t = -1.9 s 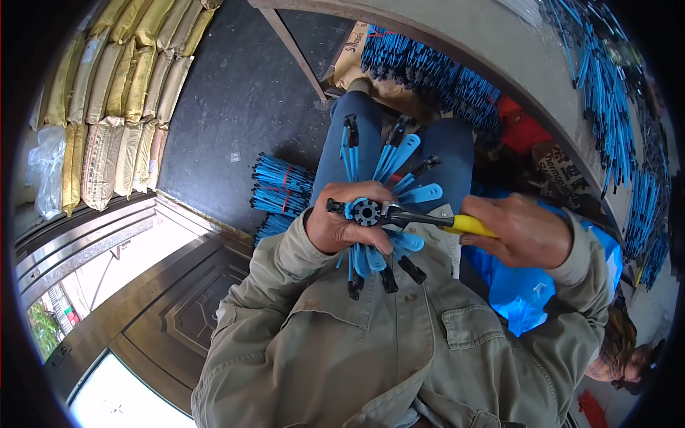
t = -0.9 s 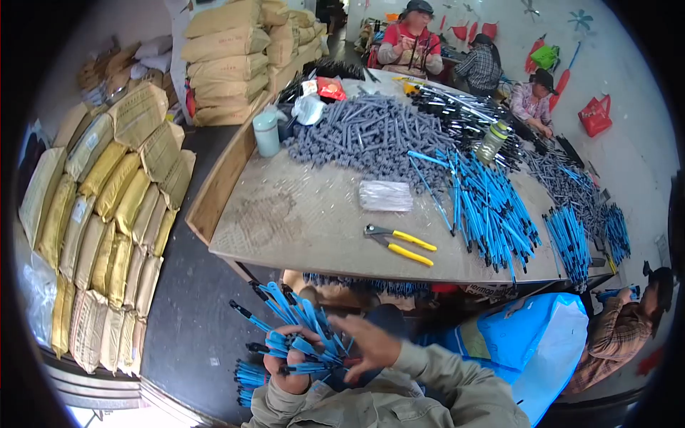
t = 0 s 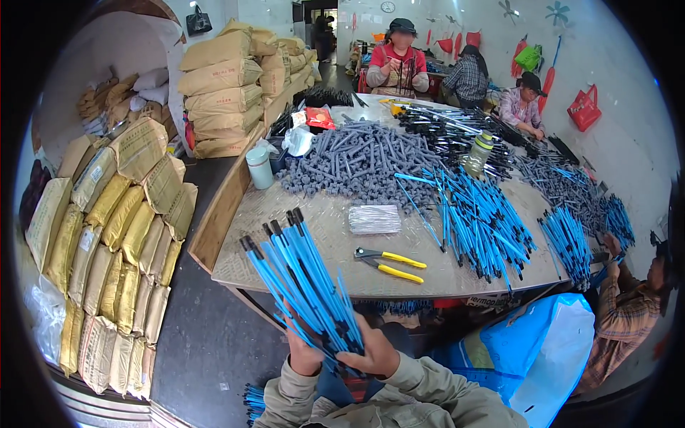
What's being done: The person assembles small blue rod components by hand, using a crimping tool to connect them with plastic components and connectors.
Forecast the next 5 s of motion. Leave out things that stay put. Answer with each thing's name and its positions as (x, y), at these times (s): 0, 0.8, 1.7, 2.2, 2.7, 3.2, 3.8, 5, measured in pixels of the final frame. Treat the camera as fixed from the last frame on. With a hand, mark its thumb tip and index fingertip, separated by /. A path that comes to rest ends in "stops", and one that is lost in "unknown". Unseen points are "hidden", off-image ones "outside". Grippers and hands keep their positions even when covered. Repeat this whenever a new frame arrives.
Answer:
blue rod assembly with round hub: (308, 294) (235, 240) (242, 241) stops
bunch of black-tipped blue rods: hidden hidden (466, 168) (408, 291) (335, 321) (319, 331) (308, 315) (312, 351)
left hand: (326, 328)/(307, 289) (242, 239)/(223, 208) (342, 375)/(348, 359) (357, 312)/(351, 291) (320, 297)/(320, 294) (290, 310)/(295, 311) (294, 304)/(300, 300) (277, 346)/(305, 346)
right hand: (338, 359)/(344, 311) (455, 230)/(457, 226) (461, 186)/(472, 189) (397, 289)/(402, 290) (352, 328)/(351, 326) (429, 219)/(439, 222) (353, 335)/(355, 324) (472, 202)/(477, 204)

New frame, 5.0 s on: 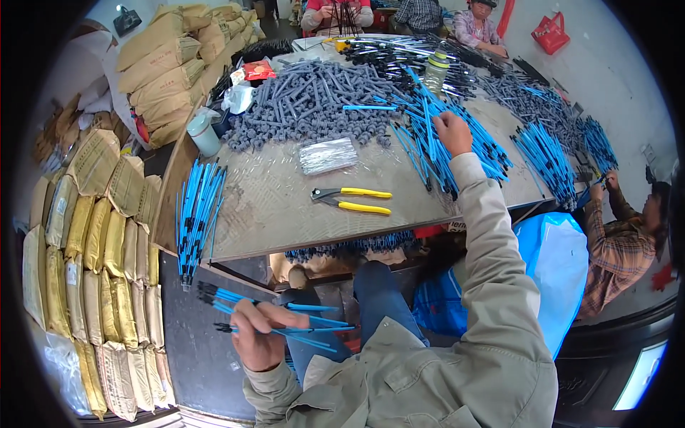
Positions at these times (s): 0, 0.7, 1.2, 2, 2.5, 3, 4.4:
bunch of black-tipped blue rods: (273, 318) (305, 283) (300, 270) (331, 305) (309, 261) (290, 270) (313, 290)
left hand: (237, 321)/(265, 314) (277, 272)/(292, 251) (297, 264)/(286, 257) (320, 299)/(326, 282) (297, 247)/(296, 229) (289, 261)/(281, 252) (301, 270)/(319, 260)
right hand: (432, 125)/(439, 127) (345, 294)/(337, 310) (339, 292)/(341, 290) (468, 164)/(473, 165) (367, 264)/(370, 264) (340, 282)/(344, 280) (440, 148)/(434, 147)

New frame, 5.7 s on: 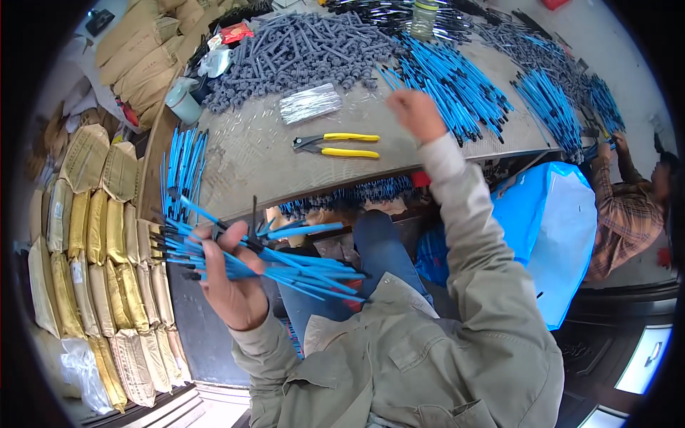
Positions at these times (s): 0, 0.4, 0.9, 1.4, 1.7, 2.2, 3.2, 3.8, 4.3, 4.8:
bunch of black-tipped blue rods: (257, 260) (285, 249) (305, 259) (307, 221) (279, 230) (280, 231) (326, 238) (339, 237) (325, 246) (318, 235)
left hand: (208, 250)/(207, 229) (270, 247)/(272, 229) (296, 242)/(307, 232) (285, 194)/(295, 186) (259, 203)/(262, 194) (267, 215)/(265, 203) (347, 250)/(350, 238) (357, 253)/(358, 240) (346, 249)/(353, 236) (344, 247)/(346, 231)
right hand: (392, 106)/(388, 101) (444, 102)/(446, 95) (410, 114)/(417, 114) (370, 246)/(372, 248) (362, 258)/(361, 255) (355, 260)/(352, 255) (332, 241)/(334, 232) (330, 240)/(332, 232) (355, 190)/(330, 198) (331, 243)/(334, 235)

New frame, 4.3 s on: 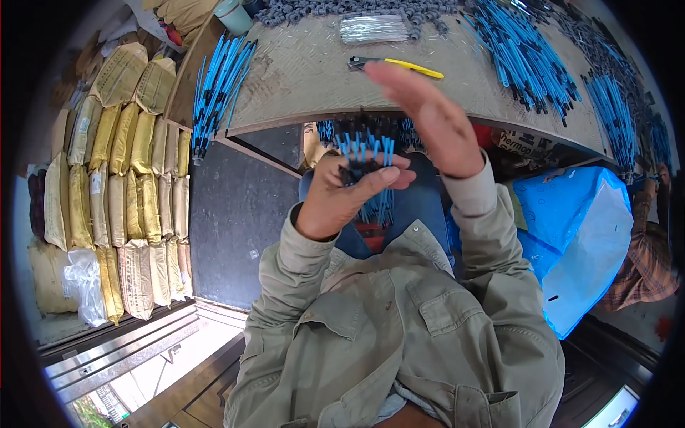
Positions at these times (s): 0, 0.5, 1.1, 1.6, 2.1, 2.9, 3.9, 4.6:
bunch of black-tipped blue rods: (369, 166) (365, 151) (319, 148) (311, 149) (345, 165) (294, 141) (250, 149) (331, 149)
left hand: (393, 174)/(403, 163) (391, 172)/(397, 155) (330, 160)/(351, 154) (311, 157)/(308, 142) (348, 168)/(353, 158) (308, 124)/(292, 107) (281, 172)/(288, 143) (355, 54)/(360, 58)
right hand: (423, 107)/(390, 112) (379, 161)/(384, 155) (510, 18)/(506, 18) (508, 37)/(515, 40) (500, 10)/(505, 15) (336, 152)/(329, 138) (420, 73)/(420, 58) (395, 184)/(315, 196)

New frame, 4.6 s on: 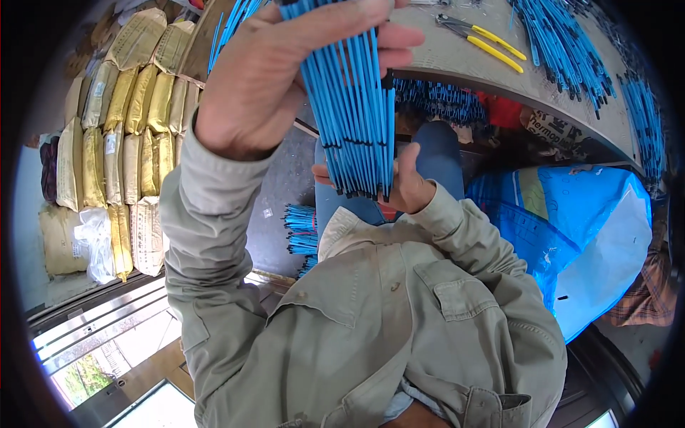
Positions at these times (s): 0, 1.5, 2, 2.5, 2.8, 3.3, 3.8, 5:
bunch of black-tipped blue rods: (348, 96) (367, 47) (365, 50) (365, 47) (363, 47) (365, 46) (364, 51) (364, 44)
left hand: outside/(382, 1) (370, 54)/(388, 50) (366, 49)/(387, 47) (383, 60)/(392, 49) (381, 57)/(392, 47) (376, 61)/(389, 48) (373, 66)/(385, 52) (374, 63)/(383, 46)
right hand: (417, 144)/(330, 151) outside outside (373, 27)/(364, 25) (379, 24)/(372, 18) (435, 28)/(419, 13) outside (421, 40)/(396, 16)

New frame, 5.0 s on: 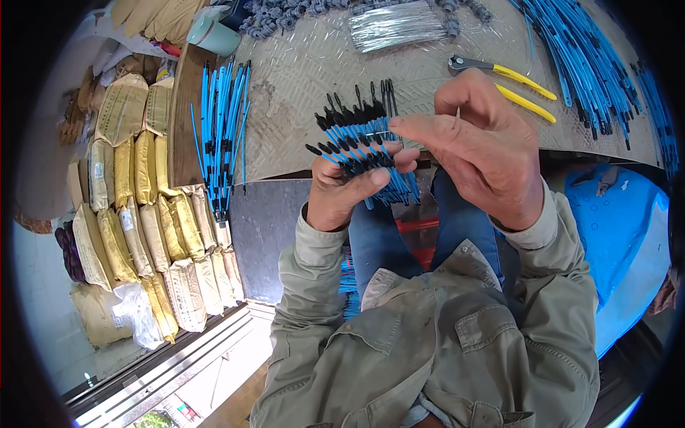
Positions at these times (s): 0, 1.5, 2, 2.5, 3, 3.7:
thin metal wire: (383, 133) (364, 132) (363, 138) (354, 145) (363, 141) (338, 151)
left hand: (384, 177)/(390, 143) (392, 179)/(397, 142) (392, 180)/(395, 143) (388, 184)/(385, 153) (397, 183)/(391, 146) (307, 152)/(383, 130)
right hand: (439, 142)/(404, 126) (416, 134)/(391, 120) (416, 135)/(391, 123) (410, 151)/(382, 130) (414, 146)/(377, 122) (418, 146)/(371, 139)

